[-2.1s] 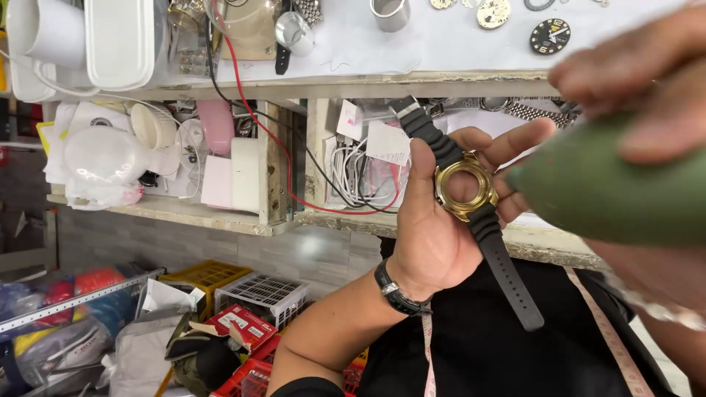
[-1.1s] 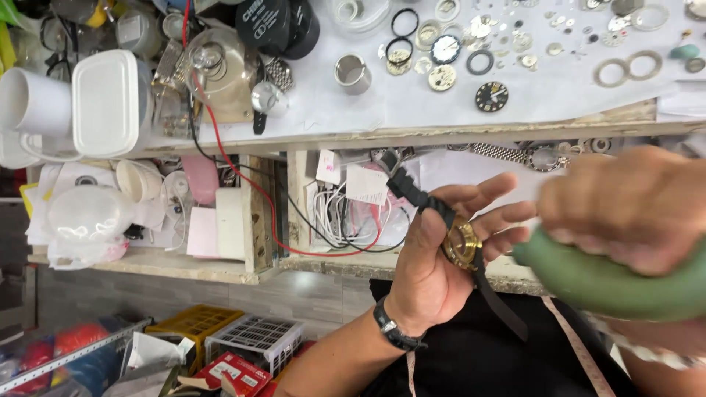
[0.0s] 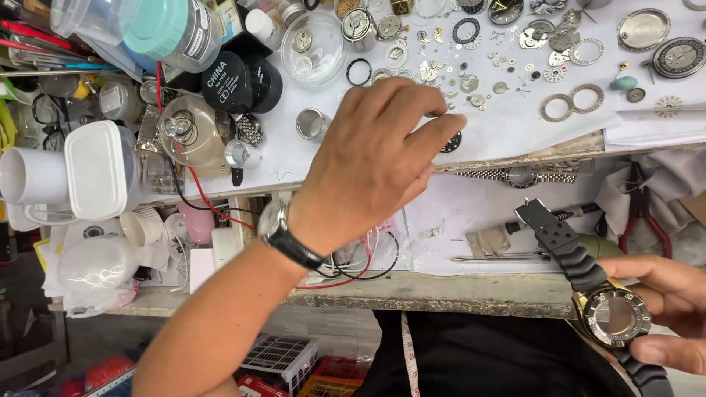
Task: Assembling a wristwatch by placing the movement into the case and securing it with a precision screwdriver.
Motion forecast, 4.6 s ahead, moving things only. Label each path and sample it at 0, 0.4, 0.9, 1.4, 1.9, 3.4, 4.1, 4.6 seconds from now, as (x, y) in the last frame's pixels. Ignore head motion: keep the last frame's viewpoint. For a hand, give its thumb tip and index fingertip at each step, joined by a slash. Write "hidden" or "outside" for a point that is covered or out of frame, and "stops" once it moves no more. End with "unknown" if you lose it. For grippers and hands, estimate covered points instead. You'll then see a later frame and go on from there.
gold watch case with black strap: (613, 315) (589, 287) (577, 254) (519, 270) (488, 271) stops
watch movement with black dial: (450, 140) (450, 143) (460, 242) (473, 267) (464, 270) (489, 265) stops
left hand: (422, 138)/(451, 122) (429, 144)/(444, 131) (459, 261)/(482, 233) (478, 293)/(474, 232) (467, 304)/(444, 208) (473, 277)/(452, 192) (471, 264)/(444, 187) (469, 264)/(444, 186)
right hand: (635, 352)/(589, 269) (607, 321)/(578, 250) (595, 287)/(582, 222) (530, 302)/(519, 227) (514, 303)/(494, 231) (511, 297)/(489, 225) stops

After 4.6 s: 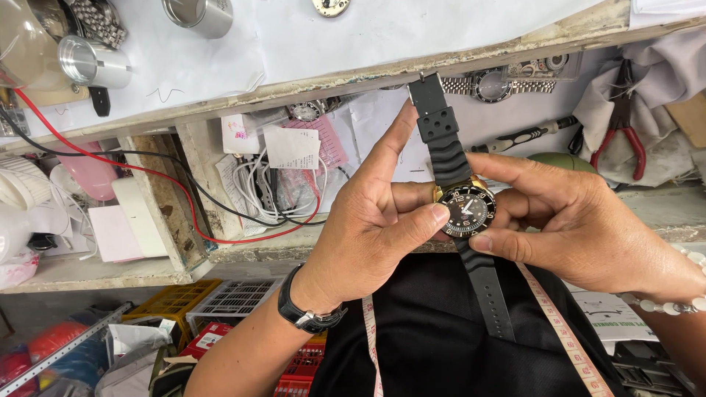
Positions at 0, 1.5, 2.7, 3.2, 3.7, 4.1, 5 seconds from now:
gold watch case with black strap: (466, 208) (436, 208) (411, 255) (375, 246) (364, 252) (348, 244) (361, 241)
watch movement with black dial: (467, 210) hidden (411, 255) (375, 244) (364, 251) (348, 243) (360, 238)
left hand: (444, 209)/(407, 103) (407, 220)/(386, 138) (368, 349)/(428, 202) (396, 272)/(410, 214) (389, 272)/(397, 207) (373, 265)/(371, 202) (380, 278)/(343, 193)
right hand: (484, 245)/(465, 154) (436, 238)/(438, 215) (457, 271)/(424, 222) (594, 125)/(597, 104) outside outside unknown

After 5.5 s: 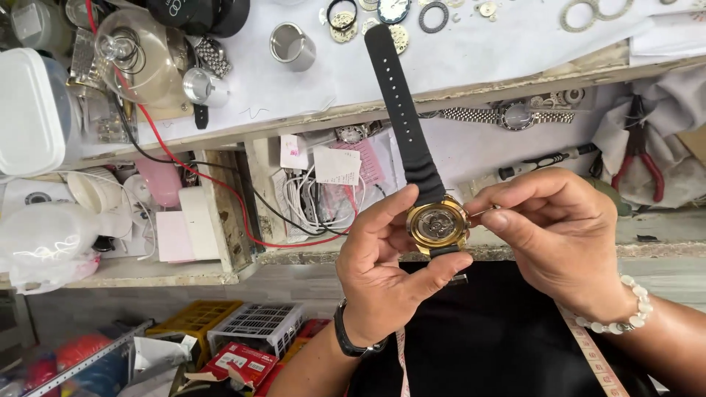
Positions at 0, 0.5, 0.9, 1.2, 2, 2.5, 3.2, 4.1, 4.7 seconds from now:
gold watch case with black strap: (437, 225) (445, 223) (445, 223) (445, 222) (435, 242) (461, 218) (427, 74) stops
watch movement with black dial: (437, 224) (445, 222) (445, 222) (445, 221) (435, 242) (461, 218) (427, 74) stops
small glass oil vial: outside outside outside outside outside outside outside outside (308, 35)
small white vial cap: outside outside outside outside outside outside outside outside (290, 23)
left hand: (463, 265)/(412, 193) (470, 263)/(421, 193) (470, 261)/(422, 190) (471, 261)/(423, 191) (472, 273)/(445, 201) (465, 251)/(482, 189) (410, 106)/(405, 23) outside outside
right hand: (490, 220)/(503, 203) (484, 227)/(501, 209) (485, 233)/(490, 207) (488, 227)/(491, 205) (532, 229)/(541, 188) (546, 225)/(534, 196) (509, 79)/(493, 57) (507, 206)/(506, 197) (523, 206)/(523, 202)

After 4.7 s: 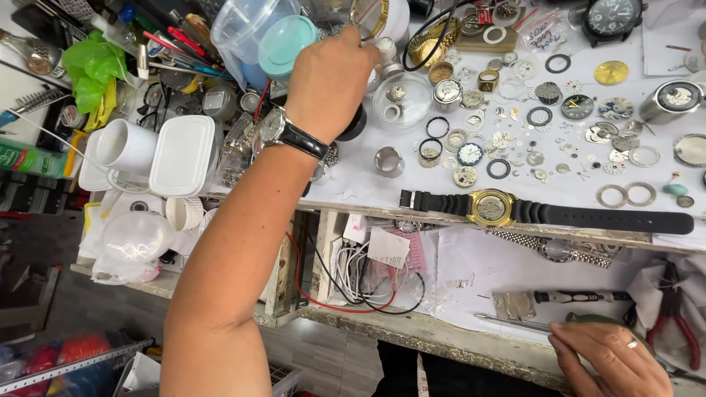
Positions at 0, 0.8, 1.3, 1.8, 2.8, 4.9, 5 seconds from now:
small glass oil vial: (403, 154) (477, 306) (470, 320) (505, 318) (478, 269) (474, 254) (474, 254)
small white vial cap: (396, 149) (465, 313) (439, 319) (491, 311) (467, 268) (452, 248) (452, 248)
left hand: (342, 70)/(356, 70) (455, 306)/(461, 298) (448, 334)/(431, 310) (503, 328)/(476, 305) (464, 277)/(472, 257) (516, 344)/(511, 286) (527, 351)/(532, 310)
right hand: (553, 329)/(553, 325) (485, 358)/(490, 288) (470, 332)/(469, 298) (486, 334)/(495, 299) (474, 278)/(477, 259) unknown

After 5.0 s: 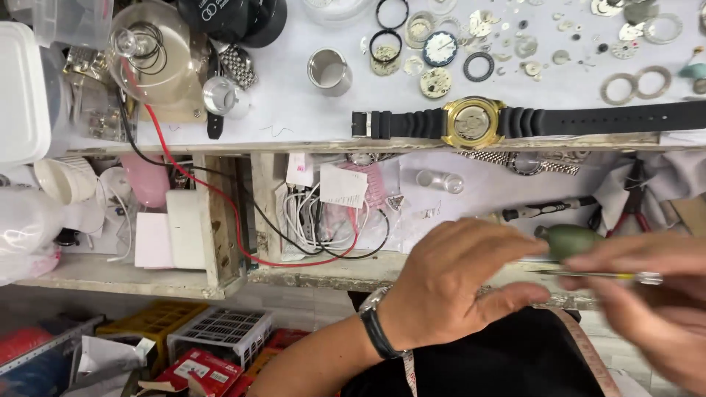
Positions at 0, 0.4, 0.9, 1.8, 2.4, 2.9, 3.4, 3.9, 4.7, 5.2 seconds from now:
precision screwdriver with yellow band: (601, 275) (545, 251) (489, 187) (492, 178) (497, 183) (612, 178) (558, 173) (555, 178) (549, 184) (554, 183)
left hand: (543, 300)/(541, 248) (509, 273)/(486, 267) (461, 249)/(415, 252) (462, 242)/(425, 240) (463, 246)/(429, 235) (490, 184)/(443, 116) (492, 162)/(440, 101) (487, 151)/(439, 99) (484, 149)/(431, 90) (492, 158)/(429, 81)
right hand: (593, 283)/(601, 271) (545, 257)/(541, 250) (483, 190)/(484, 184) (491, 177)/(493, 171) (493, 185)/(494, 180) (616, 191)/(628, 175) (570, 176)/(570, 169) (559, 180)/(568, 174) (549, 183)/(556, 182) (552, 184)/(560, 181)

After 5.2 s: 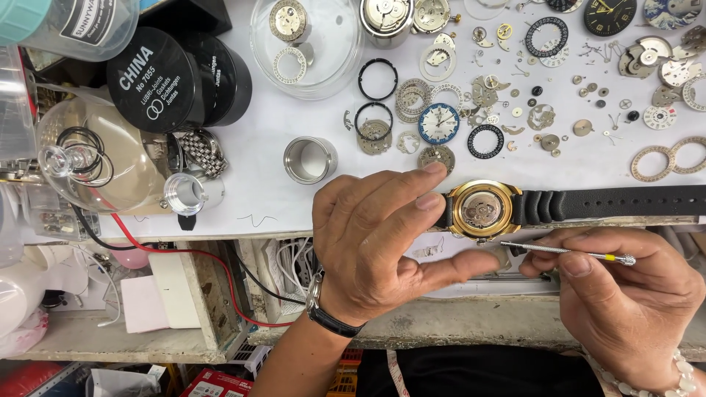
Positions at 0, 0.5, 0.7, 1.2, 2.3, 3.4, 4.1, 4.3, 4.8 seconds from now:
gold watch case with black strap: (482, 208) (481, 209) (481, 210) (480, 210) (474, 222) (508, 311) (512, 318) (511, 322) (510, 316)
watch movement with black dial: (482, 208) (481, 209) (481, 210) (480, 210) (474, 222) (508, 310) (513, 317) (512, 321) (510, 315)
watch crown with stem: (481, 241) (481, 244) (481, 244) (480, 243) hidden (520, 307) (534, 317) (541, 323) (533, 312)
precision screwdriver with yellow band: (568, 253) (563, 256) (559, 255) (566, 253) (567, 272) (597, 342) (632, 358) (652, 373) (625, 344)
left hand: (503, 259)/(426, 201) (503, 260)/(428, 202) (498, 254)/(426, 200) (493, 249)/(428, 204) (473, 251)/(568, 203) (549, 356)/(582, 348) (575, 390)/(573, 352) (567, 395)/(571, 353) (576, 389)/(568, 344)
right hand: (567, 254)/(574, 249) (565, 262)/(569, 253) (560, 260)/(566, 254) (570, 255)/(574, 252) (506, 293)/(515, 281) (555, 355)/(562, 346) (587, 385)/(586, 371) (588, 387)/(604, 381) (588, 378)/(574, 364)

